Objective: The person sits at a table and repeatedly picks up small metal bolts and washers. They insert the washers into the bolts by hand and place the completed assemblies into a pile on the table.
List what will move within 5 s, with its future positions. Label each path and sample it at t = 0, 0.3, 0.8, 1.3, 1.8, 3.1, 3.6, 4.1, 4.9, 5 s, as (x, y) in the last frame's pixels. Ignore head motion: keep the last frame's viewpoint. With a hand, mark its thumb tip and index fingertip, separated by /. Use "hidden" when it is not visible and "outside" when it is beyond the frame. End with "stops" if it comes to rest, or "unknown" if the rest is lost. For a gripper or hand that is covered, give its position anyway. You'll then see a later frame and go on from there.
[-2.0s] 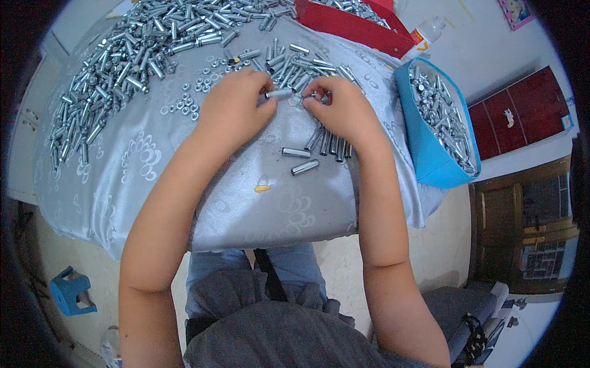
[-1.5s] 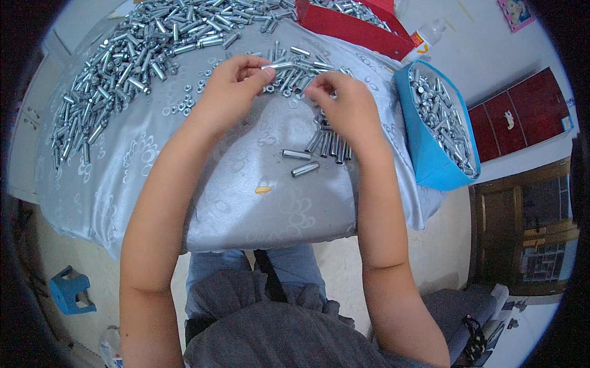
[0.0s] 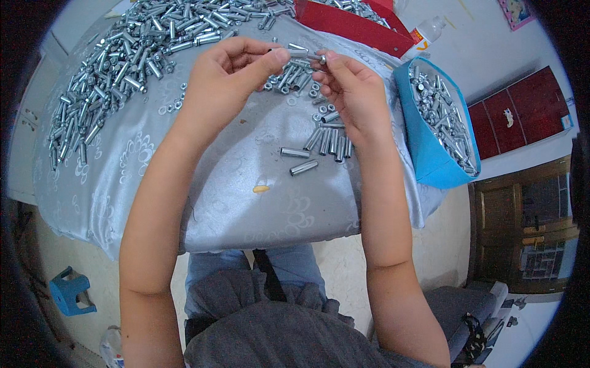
metal anchor sleeve: (292, 53) (284, 50) (280, 48) (280, 71) (279, 85) (264, 64) (267, 66) stops
threaded metal bolt: (313, 57) (301, 56) (295, 60) (295, 68) (294, 76) (273, 61) (274, 63) stops
left hand: (284, 55)/(282, 55) (285, 56)/(285, 44) (287, 54)/(290, 48) (288, 77)/(281, 66) (299, 90)/(293, 74) (259, 49)/(267, 75) (264, 54)/(271, 79) stops
right hand: (332, 54)/(320, 57) (316, 57)/(305, 59) (309, 60)/(297, 56) (297, 61)/(276, 85) (307, 69)/(295, 86) (316, 82)/(314, 66) (320, 87)/(328, 76) (319, 83)/(319, 69) (318, 82)/(319, 74) (318, 82)/(318, 74)

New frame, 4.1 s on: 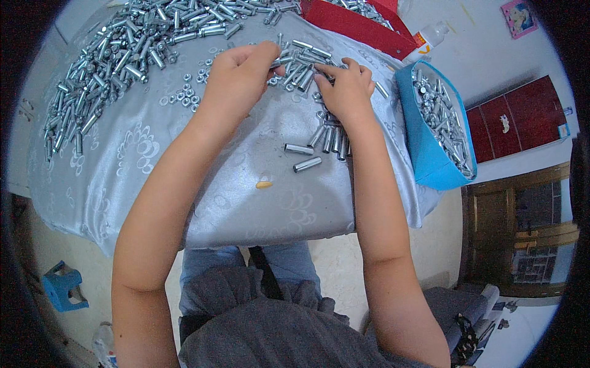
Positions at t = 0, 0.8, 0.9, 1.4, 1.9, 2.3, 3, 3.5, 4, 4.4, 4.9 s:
metal anchor sleeve: (277, 62) (279, 62) (278, 62) (281, 65) (279, 64) (278, 64) (276, 63) (276, 64) (279, 65) (281, 71) (288, 79)
threaded metal bolt: (287, 59) (289, 60) (288, 60) (291, 62) (288, 61) (288, 62) (286, 61) (287, 61) (289, 62) (292, 69) (297, 77)
left hand: (276, 48)/(282, 73) (276, 49)/(281, 75) (277, 49)/(281, 75) (280, 51)/(284, 77) (278, 51)/(282, 76) (277, 50)/(283, 73) (277, 50)/(283, 74) (279, 49)/(283, 73) (280, 51)/(285, 75) (284, 57)/(288, 82) (291, 62)/(291, 87)
right hand: (321, 81)/(323, 67) (321, 80)/(322, 72) (320, 80)/(322, 72) (318, 81)/(323, 75) (318, 84)/(322, 76) (325, 79)/(324, 75) (323, 82)/(322, 73) (321, 84)/(320, 78) (314, 80)/(316, 70) (315, 72)/(314, 54) (312, 79)/(309, 61)

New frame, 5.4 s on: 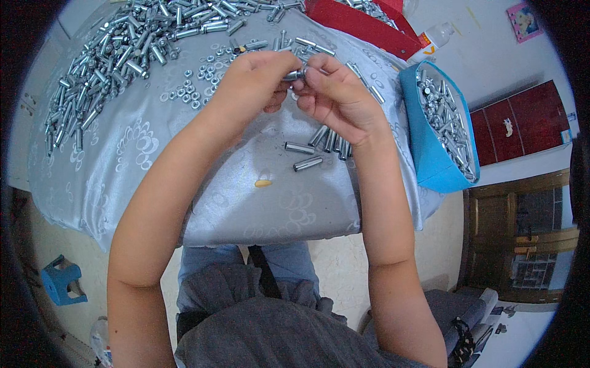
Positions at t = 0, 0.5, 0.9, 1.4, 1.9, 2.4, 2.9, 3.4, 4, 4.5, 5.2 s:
metal anchor sleeve: (290, 75) (280, 71) (286, 68) (269, 55) (271, 60) (287, 68) (282, 72) (294, 75) (287, 71) (289, 72) (283, 76)
threaded metal bolt: (300, 74) (294, 68) (287, 60) (279, 51) (288, 58) (298, 65) (293, 69) (304, 73) hidden hidden (293, 73)
flat washer: (304, 72) (289, 69) hidden hidden hidden hidden hidden hidden hidden hidden hidden
hex nut: hidden hidden hidden (294, 84) (296, 76) (306, 63) (302, 67) (311, 70) (301, 66) (304, 69) (298, 72)
left hand: (296, 57)/(294, 77) (287, 45)/(284, 73) (296, 48)/(289, 76) (280, 41)/(278, 63) (284, 47)/(281, 72) (296, 50)/(295, 77) (297, 52)/(296, 76) (303, 49)/(288, 89) (294, 42)/(283, 87) (296, 46)/(283, 90) (292, 49)/(282, 93)
right hand: (311, 73)/(307, 68) (292, 76)/(295, 64) (302, 73)/(304, 59) (301, 90)/(304, 79) (303, 81)/(308, 73) (315, 59)/(303, 53) (312, 60)/(300, 54) (318, 62)/(300, 66) (301, 71)/(299, 71) (299, 86)/(303, 68) (296, 78)/(301, 74)

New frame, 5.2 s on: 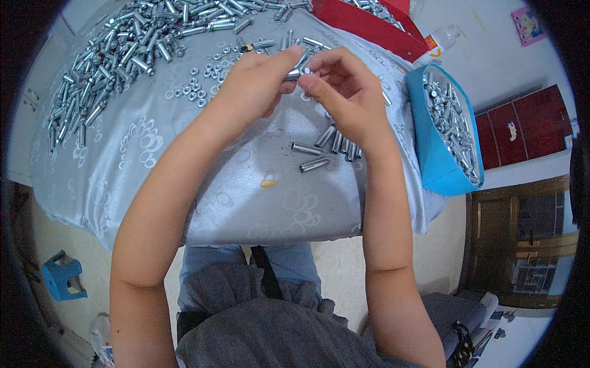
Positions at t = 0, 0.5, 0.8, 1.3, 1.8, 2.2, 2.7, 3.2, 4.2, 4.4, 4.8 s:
metal anchor sleeve: (291, 75) (308, 83) (306, 82) (284, 80) hidden hidden hidden hidden hidden hidden hidden
hex nut: (307, 72) (318, 82) (317, 82) hidden hidden hidden hidden hidden hidden hidden hidden
metal anchor sleeve: (306, 148) (306, 148) (306, 148) (306, 148) (306, 148) (306, 148) (306, 148) (300, 156) (325, 54) (336, 51) (334, 49)
threaded metal bolt: hidden hidden hidden hidden hidden hidden hidden hidden (277, 31) (294, 35) (298, 35)
left hand: (301, 48)/(290, 93) (312, 57)/(296, 93) (314, 51)/(304, 95) (329, 76)/(307, 94) outside/(268, 19) (205, 4)/(238, 20) (210, 6)/(215, 10) (248, 27)/(255, 18) (275, 23)/(273, 7) (283, 20)/(282, 7) (287, 22)/(289, 18)
right hand: (305, 78)/(310, 74) (321, 58)/(315, 96) (323, 62)/(311, 91) (357, 42)/(347, 75) (391, 46)/(386, 70) (386, 47)/(382, 70) (314, 159)/(314, 145) (307, 159)/(306, 150) (319, 67)/(322, 56) (332, 60)/(335, 46) (330, 59)/(332, 44)

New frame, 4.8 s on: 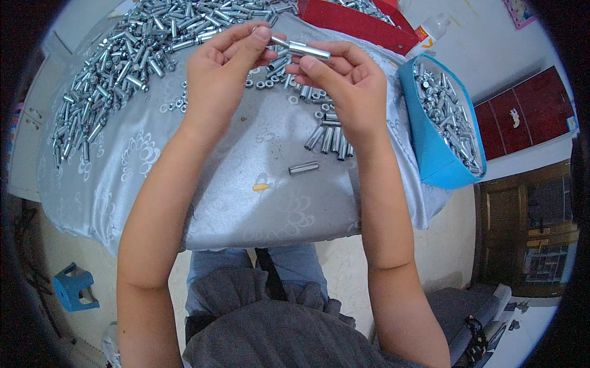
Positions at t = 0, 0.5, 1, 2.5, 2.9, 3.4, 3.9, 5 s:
metal anchor sleeve: (310, 51) (303, 49) (290, 47) hidden (270, 72) hidden hidden (250, 51)
threaded metal bolt: (276, 40) (321, 52) (302, 47) hidden (282, 67) hidden hidden (261, 42)
left hand: (262, 29)/(267, 25) (283, 49)/(286, 44) (283, 43)/(280, 73) (280, 63)/(281, 79) (278, 56)/(272, 73) (292, 59)/(292, 77) (286, 52)/(286, 70) (260, 37)/(265, 53)
right hand: (309, 61)/(310, 46) (313, 56)/(314, 45) (308, 60)/(305, 54) (294, 66)/(292, 68) (293, 69)/(293, 62) (293, 74)/(299, 67) (294, 75)/(293, 64) (300, 83)/(301, 70)

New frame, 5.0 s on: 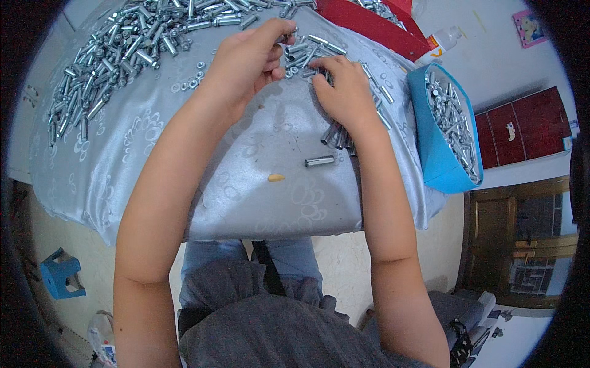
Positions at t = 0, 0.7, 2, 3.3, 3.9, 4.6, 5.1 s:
metal anchor sleeve: (280, 38) (290, 47) (289, 56) (294, 63) (297, 66) (267, 33) hidden
threaded metal bolt: (292, 31) (300, 43) (302, 51) (307, 61) (294, 44) (279, 26) (299, 46)
hex nut: hidden hidden hidden hidden hidden (287, 77) (314, 53)
left hand: (293, 26)/(293, 43) (300, 35)/(300, 51) (299, 43)/(300, 59) (303, 49)/(299, 63) (313, 49)/(304, 67) (274, 23)/(283, 37) (295, 40)/(295, 59)
right hand: (317, 77)/(318, 64) (308, 80)/(309, 71) (316, 61)/(323, 54) (321, 61)/(319, 54) (313, 64)/(313, 56) (297, 87)/(295, 74) (314, 59)/(318, 51)

